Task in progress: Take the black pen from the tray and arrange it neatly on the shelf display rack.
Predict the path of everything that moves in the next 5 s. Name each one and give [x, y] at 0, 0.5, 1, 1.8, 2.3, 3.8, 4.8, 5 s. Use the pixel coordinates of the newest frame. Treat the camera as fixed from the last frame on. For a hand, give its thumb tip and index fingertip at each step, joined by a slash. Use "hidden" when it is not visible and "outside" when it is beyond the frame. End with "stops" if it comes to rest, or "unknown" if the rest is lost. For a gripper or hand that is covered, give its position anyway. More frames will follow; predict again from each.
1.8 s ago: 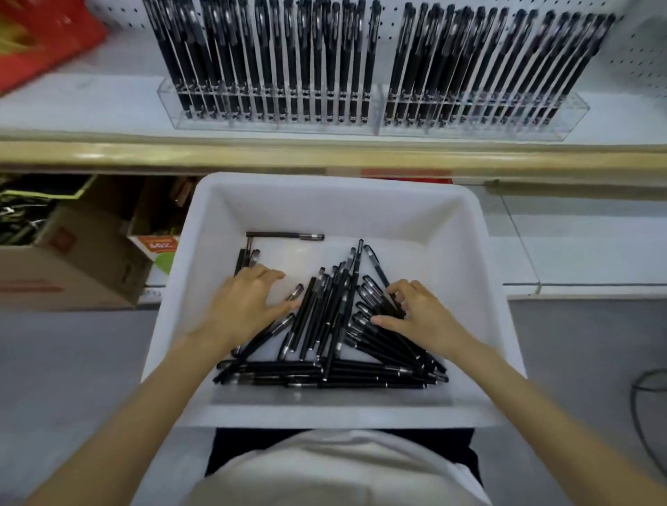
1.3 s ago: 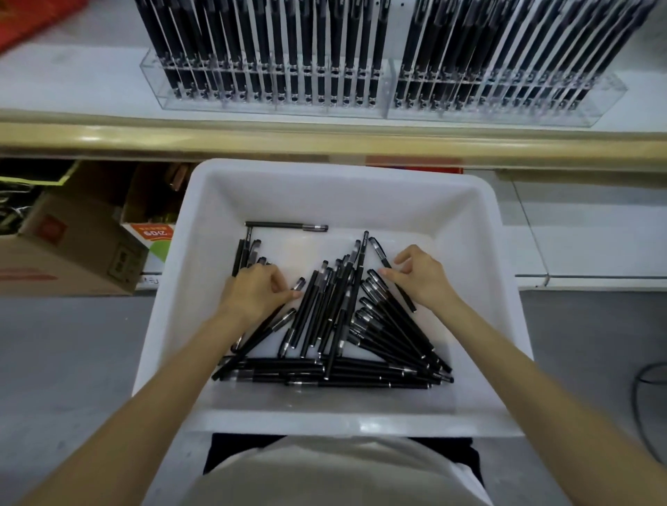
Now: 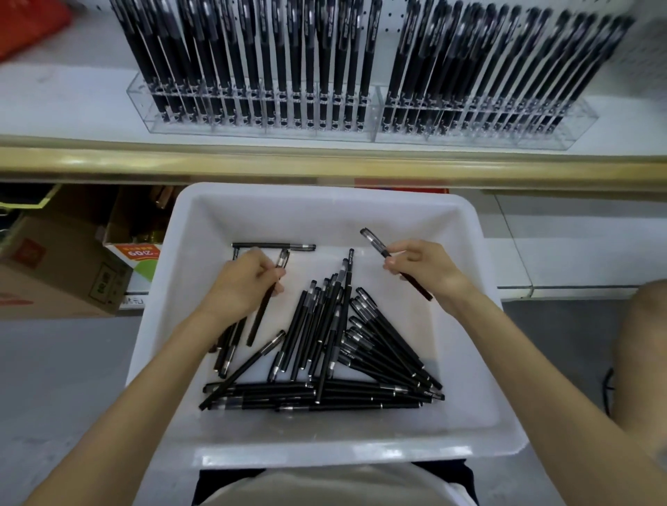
black gel pen: [397, 265] [446, 218] [528, 130] [535, 30] [515, 32] hidden hidden hidden
black gel pen: [268, 297] [351, 206] [424, 148] [446, 108] [440, 106] [484, 90] [515, 57] [514, 60]
left hand: [282, 267]/[275, 276] [369, 186]/[371, 183] [437, 122]/[442, 125] [456, 91]/[457, 89] [445, 98]/[446, 86] [475, 109]/[477, 95] [422, 147]/[404, 123] [419, 149]/[404, 119]
right hand: [385, 261]/[385, 253] [445, 191]/[418, 192] [530, 84]/[495, 99] outside [523, 9]/outside [499, 63]/[504, 59] [514, 49]/[532, 19] [511, 51]/[530, 10]

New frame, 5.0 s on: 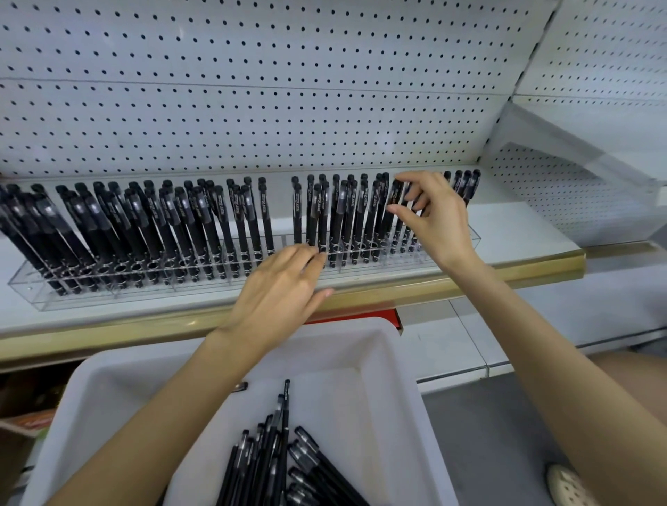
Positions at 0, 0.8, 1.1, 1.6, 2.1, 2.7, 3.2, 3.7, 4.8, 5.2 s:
black gel pen: hidden [332, 490] [332, 490] [331, 489] [334, 491] [346, 414] [373, 361] [427, 268] [399, 212] hidden
black gel pen: hidden outside outside outside outside [236, 402] [291, 355] [344, 297] [341, 260] [345, 263]
left hand: [325, 295]/[310, 264] [212, 475]/[203, 434] [220, 500]/[207, 478] [243, 479]/[225, 478] [236, 478]/[220, 496] [215, 396]/[216, 387] [276, 375]/[289, 366] [338, 317]/[356, 310] [345, 294]/[349, 284] [348, 294]/[353, 284]
right hand: [389, 205]/[395, 175] [322, 438]/[325, 405] [311, 479]/[325, 448] [309, 487]/[328, 480] [313, 495]/[327, 490] [338, 400]/[338, 403] [369, 354]/[375, 291] [425, 240]/[439, 201] [395, 213]/[404, 181] [403, 209]/[412, 168]

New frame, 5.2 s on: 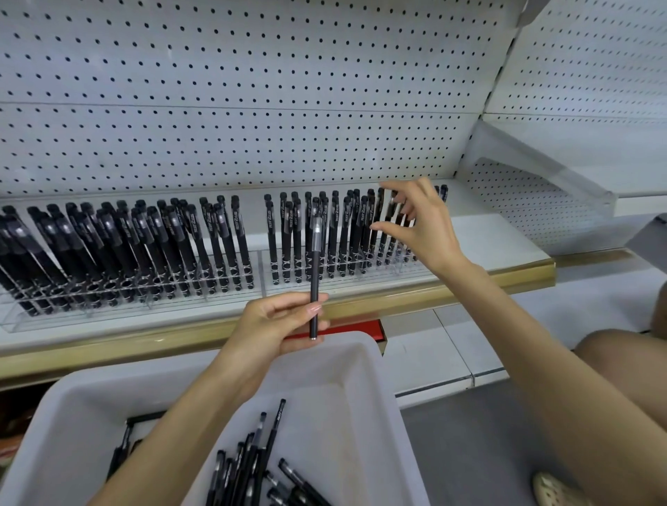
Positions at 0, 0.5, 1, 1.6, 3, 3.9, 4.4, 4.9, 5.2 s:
black gel pen: [315, 278] [349, 292] [393, 228] [387, 223] hidden hidden hidden hidden hidden
black gel pen: hidden hidden hidden hidden outside outside outside [296, 478] [334, 427]
black gel pen: hidden hidden hidden hidden outside outside outside [210, 481] [266, 422]
left hand: [318, 308]/[325, 298] [344, 323]/[356, 313] [339, 288]/[335, 263] [329, 303]/[308, 273] [256, 407]/[244, 356] [237, 474]/[211, 479] [225, 479]/[209, 484] [227, 433]/[224, 434] [284, 388]/[282, 371]
right hand: [373, 223]/[381, 185] [359, 250]/[338, 236] [405, 204]/[423, 178] [392, 207]/[400, 188] [352, 339]/[359, 291] [286, 505]/[307, 492] outside/[301, 502] [282, 470]/[284, 426] [323, 401]/[322, 345]

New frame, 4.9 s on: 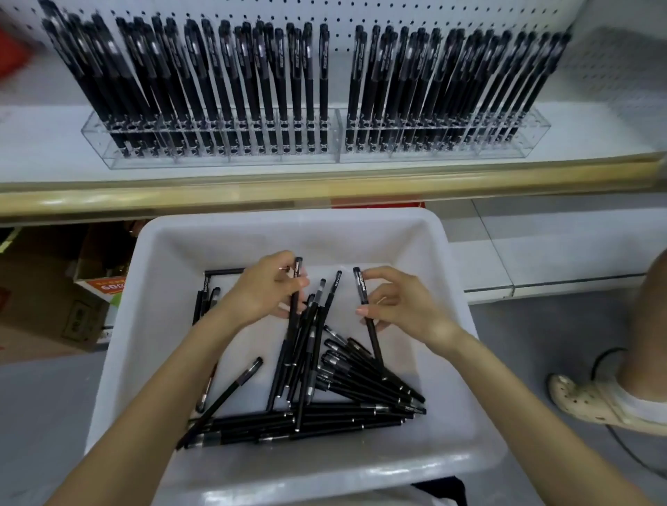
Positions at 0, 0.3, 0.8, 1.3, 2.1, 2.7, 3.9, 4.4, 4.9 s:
black gel pen: [368, 316] [413, 273] [532, 102] [518, 61] [491, 81] hidden hidden hidden hidden
black gel pen: [293, 310] [347, 264] [416, 177] [426, 161] [432, 159] [475, 148] [529, 68] [516, 74] hidden
left hand: [305, 278]/[302, 278] [363, 240]/[360, 227] [435, 162]/[433, 164] [430, 158]/[440, 145] [438, 152]/[444, 139] [483, 146]/[485, 133] [428, 174]/[420, 134] [430, 168]/[423, 133] [427, 169]/[419, 136]
right hand: [355, 310]/[356, 278] [400, 255]/[405, 202] [532, 80]/[575, 22] [509, 51]/outside [488, 84]/[515, 16] [474, 115]/[478, 112] [522, 67]/[545, 27] [508, 80]/[523, 37] [512, 100]/[531, 46]

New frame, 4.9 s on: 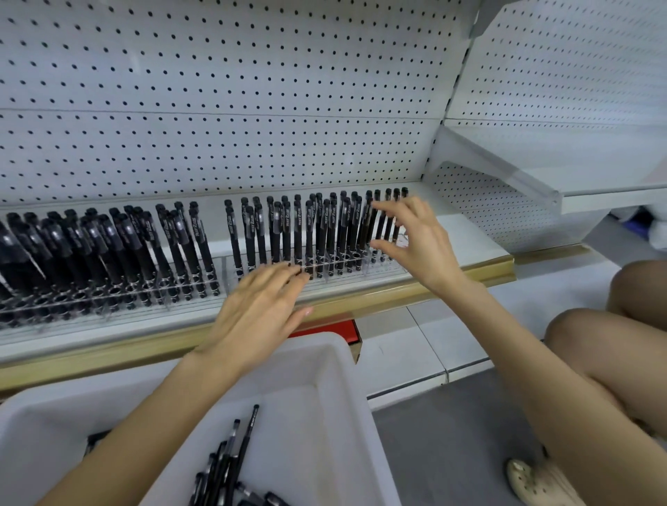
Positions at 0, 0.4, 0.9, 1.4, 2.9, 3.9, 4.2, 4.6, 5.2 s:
black gel pen: hidden hidden outside outside [343, 373] [395, 228] [400, 199] [384, 218] [377, 225]
black gel pen: hidden outside outside outside [262, 393] [320, 319] [326, 303] [325, 309] [326, 310]
left hand: [307, 310]/[299, 277] [204, 449]/[197, 409] outside outside [273, 374]/[276, 349] [331, 308]/[333, 296] [338, 290]/[334, 281] [330, 299]/[329, 296] [329, 298]/[331, 295]
right hand: [372, 241]/[375, 202] [334, 366]/[335, 320] outside/[262, 465] outside [337, 371]/[347, 296] [389, 217]/[403, 175] [398, 185]/[423, 153] [378, 210]/[397, 182] [374, 225]/[379, 190]

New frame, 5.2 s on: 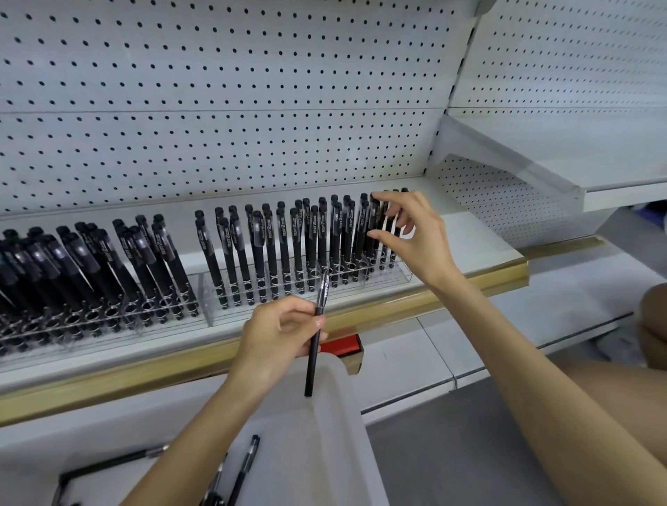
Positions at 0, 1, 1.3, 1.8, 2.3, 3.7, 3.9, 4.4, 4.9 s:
black gel pen: [317, 333] [399, 248] [409, 208] [388, 232] [390, 230] hidden hidden hidden hidden
left hand: [320, 318]/[322, 315] [339, 300]/[326, 271] [328, 324]/[306, 282] [328, 333]/[304, 282] [320, 336]/[300, 285] outside outside outside [214, 491]/[211, 496]
right hand: [371, 232]/[375, 193] [412, 223]/[437, 189] [416, 189]/[437, 167] [386, 222]/[393, 194] [391, 223]/[397, 185] outside outside outside outside/[263, 501]

